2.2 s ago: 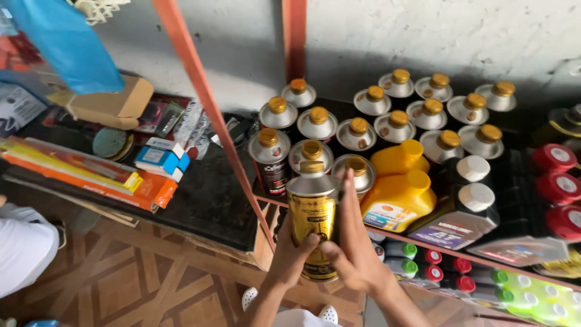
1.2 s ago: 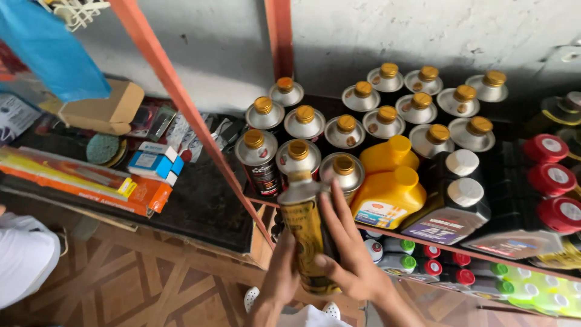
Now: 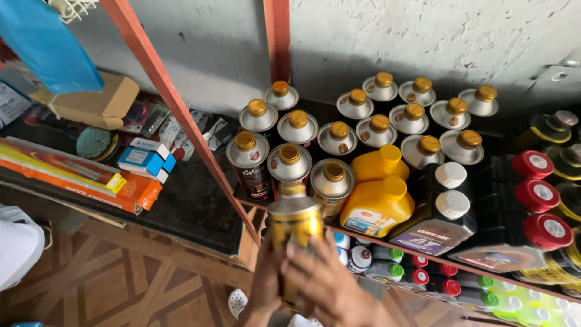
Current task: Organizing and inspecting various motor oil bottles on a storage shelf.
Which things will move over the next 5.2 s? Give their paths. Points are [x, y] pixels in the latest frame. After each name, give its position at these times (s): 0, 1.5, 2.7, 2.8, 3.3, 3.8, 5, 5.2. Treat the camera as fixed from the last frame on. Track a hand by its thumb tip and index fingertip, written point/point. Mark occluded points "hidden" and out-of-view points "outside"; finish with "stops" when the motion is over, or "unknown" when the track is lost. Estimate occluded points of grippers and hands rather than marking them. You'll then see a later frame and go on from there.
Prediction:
gold oil can with silver top: [296, 238] [288, 236] [278, 248] [284, 248] [297, 242] [286, 246] [284, 239] [292, 245]
dark wiping cloth: [298, 250] [293, 230] [317, 278] [319, 284] [319, 261] [319, 279] [313, 291] [350, 254]
left hand: [285, 252]/[289, 228] [282, 241]/[290, 229] [266, 256]/[273, 227] [276, 261]/[276, 224] [305, 254]/[293, 218] [280, 261]/[284, 224] [303, 266]/[277, 210] [307, 274]/[284, 214]
right hand: [303, 301]/[290, 262] [302, 282]/[281, 251] [297, 300]/[308, 244] [288, 314]/[312, 246] [302, 284]/[319, 212] [304, 311]/[315, 234] [330, 279]/[315, 267] [357, 259]/[360, 245]

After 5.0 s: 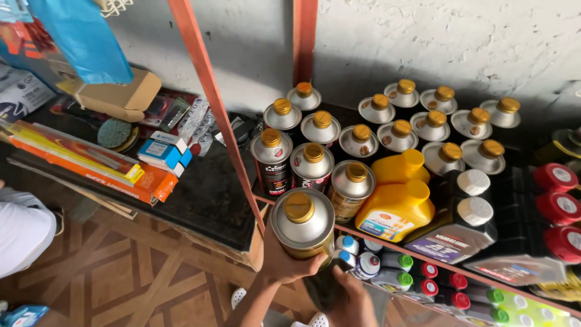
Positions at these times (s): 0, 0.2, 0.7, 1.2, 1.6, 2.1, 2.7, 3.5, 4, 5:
gold oil can with silver top: [303, 229] [312, 235] [324, 251] [327, 256] [331, 253] [342, 276] [342, 283] [277, 218] [255, 225] [258, 197]
dark wiping cloth: [325, 285] [365, 249] [362, 249] [358, 227] [357, 243] [362, 221] [354, 237] [298, 230] [264, 188] [269, 194]
left hand: [321, 256]/[297, 201] [325, 264]/[304, 205] [334, 288]/[324, 220] [328, 274]/[327, 229] [348, 281]/[336, 227] [334, 292]/[342, 242] [335, 308]/[344, 242] [278, 248]/[290, 199] [240, 241]/[270, 204] [252, 223]/[272, 179]
right hand: [342, 274]/[328, 261] [373, 254]/[376, 241] [349, 276]/[343, 228] [340, 251]/[341, 212] [340, 266]/[339, 253] [371, 238]/[368, 220] [361, 282]/[356, 227] [289, 247]/[294, 225] [248, 213]/[263, 175] [255, 202]/[262, 166]

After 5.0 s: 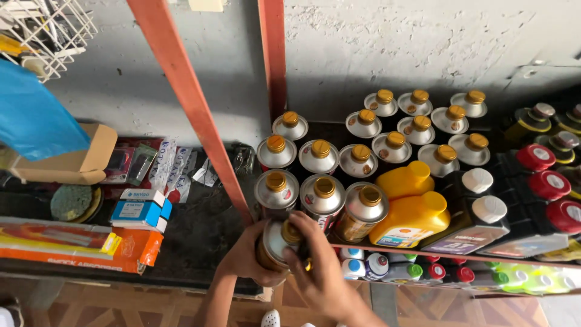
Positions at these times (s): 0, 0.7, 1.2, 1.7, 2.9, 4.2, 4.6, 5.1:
gold oil can with silver top: [278, 245] [293, 255] [358, 241] [429, 183] [367, 64] [340, 121] [334, 124] [335, 134]
dark wiping cloth: [302, 247] [353, 249] [416, 213] hidden [451, 18] [342, 98] [333, 109] [331, 121]
left hand: [279, 276]/[287, 222] [292, 285]/[286, 228] [321, 259]/[334, 216] [421, 248]/[399, 153] [374, 98]/[367, 28] [349, 133]/[326, 90] [340, 139]/[323, 104] [339, 141]/[321, 108]
right hand: [288, 259]/[289, 219] [369, 252]/[361, 245] [397, 272]/[385, 187] [422, 219]/[453, 136] [436, 18]/[432, 5] [335, 110]/[339, 100] [329, 126]/[334, 110] [332, 132]/[332, 118]

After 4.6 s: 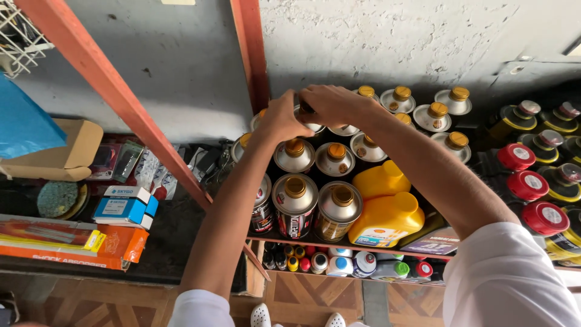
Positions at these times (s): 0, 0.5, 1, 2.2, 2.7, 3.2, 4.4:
gold oil can with silver top: [338, 212] [338, 212] [338, 212] [335, 211] [347, 214] [319, 249] [382, 266]
dark wiping cloth: [306, 105] [306, 117] [314, 94] hidden [371, 227] [369, 248] [403, 309]
left hand: [314, 136]/[298, 100] [313, 138]/[296, 104] [313, 121]/[304, 101] [324, 268]/[327, 252] [324, 267]/[312, 228] [315, 280]/[330, 216] [379, 275]/[378, 233]
right hand: [302, 123]/[308, 106] [308, 128]/[308, 114] [313, 104]/[316, 88] [327, 228]/[350, 188] [339, 242]/[363, 188] [319, 261]/[352, 208] outside/[409, 285]

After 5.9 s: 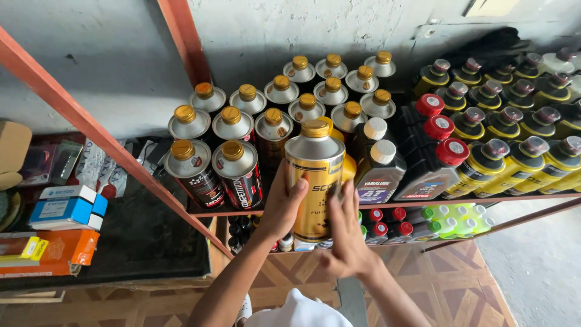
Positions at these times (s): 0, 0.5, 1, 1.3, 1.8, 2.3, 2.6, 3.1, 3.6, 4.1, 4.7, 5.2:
gold oil can with silver top: [314, 180] [316, 188] [310, 192] [318, 196] [317, 196] [318, 195] [320, 204] [317, 202] [333, 198] [311, 203] [318, 198] [325, 194]
dark wiping cloth: [336, 198] [305, 220] [322, 222] [335, 183] [333, 186] [331, 192] [350, 210] [343, 256] [346, 250] [338, 235] [347, 245] [348, 215]
left hand: [312, 182]/[302, 151] [294, 180]/[312, 173] [306, 195]/[305, 165] [317, 199]/[317, 175] [310, 196]/[314, 174] [313, 197]/[315, 174] [308, 202]/[321, 177] [302, 203]/[318, 178] [347, 219]/[320, 167] [316, 219]/[310, 180] [308, 211]/[316, 180] [332, 213]/[312, 164]
right hand: [318, 257]/[328, 195] [301, 275]/[301, 226] [316, 272]/[315, 220] [325, 250]/[329, 186] [318, 246]/[327, 185] [325, 254]/[331, 190] [333, 249]/[361, 180] [311, 271]/[345, 210] [330, 262]/[360, 202] [334, 255]/[338, 193] [305, 264]/[344, 199] [326, 250]/[352, 170]

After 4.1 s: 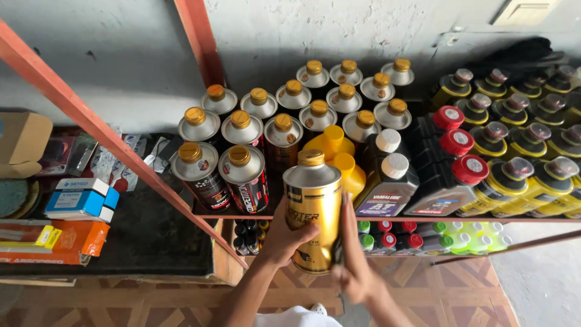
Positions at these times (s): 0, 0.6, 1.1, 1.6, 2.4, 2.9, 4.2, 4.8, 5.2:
gold oil can with silver top: [313, 212] [320, 208] [326, 204] [329, 208] [314, 209] [319, 214] [316, 204] [307, 200] [302, 206]
dark wiping cloth: [338, 249] [348, 257] [348, 229] [355, 227] [331, 209] [345, 211] [332, 257] [325, 234] [307, 215]
left hand: [317, 229]/[313, 187] [308, 221]/[320, 188] [333, 225]/[315, 172] [329, 222]/[315, 174] [309, 215]/[305, 178] [317, 221]/[311, 181] [313, 222]/[306, 182] [304, 211]/[301, 181] [302, 215]/[287, 183]
right hand: [331, 269]/[340, 204] [303, 274]/[348, 209] [324, 265]/[355, 183] [337, 250]/[364, 174] [319, 234]/[342, 163] [328, 222]/[363, 162] [324, 272]/[335, 211] [318, 243]/[326, 196] [295, 235]/[308, 185]

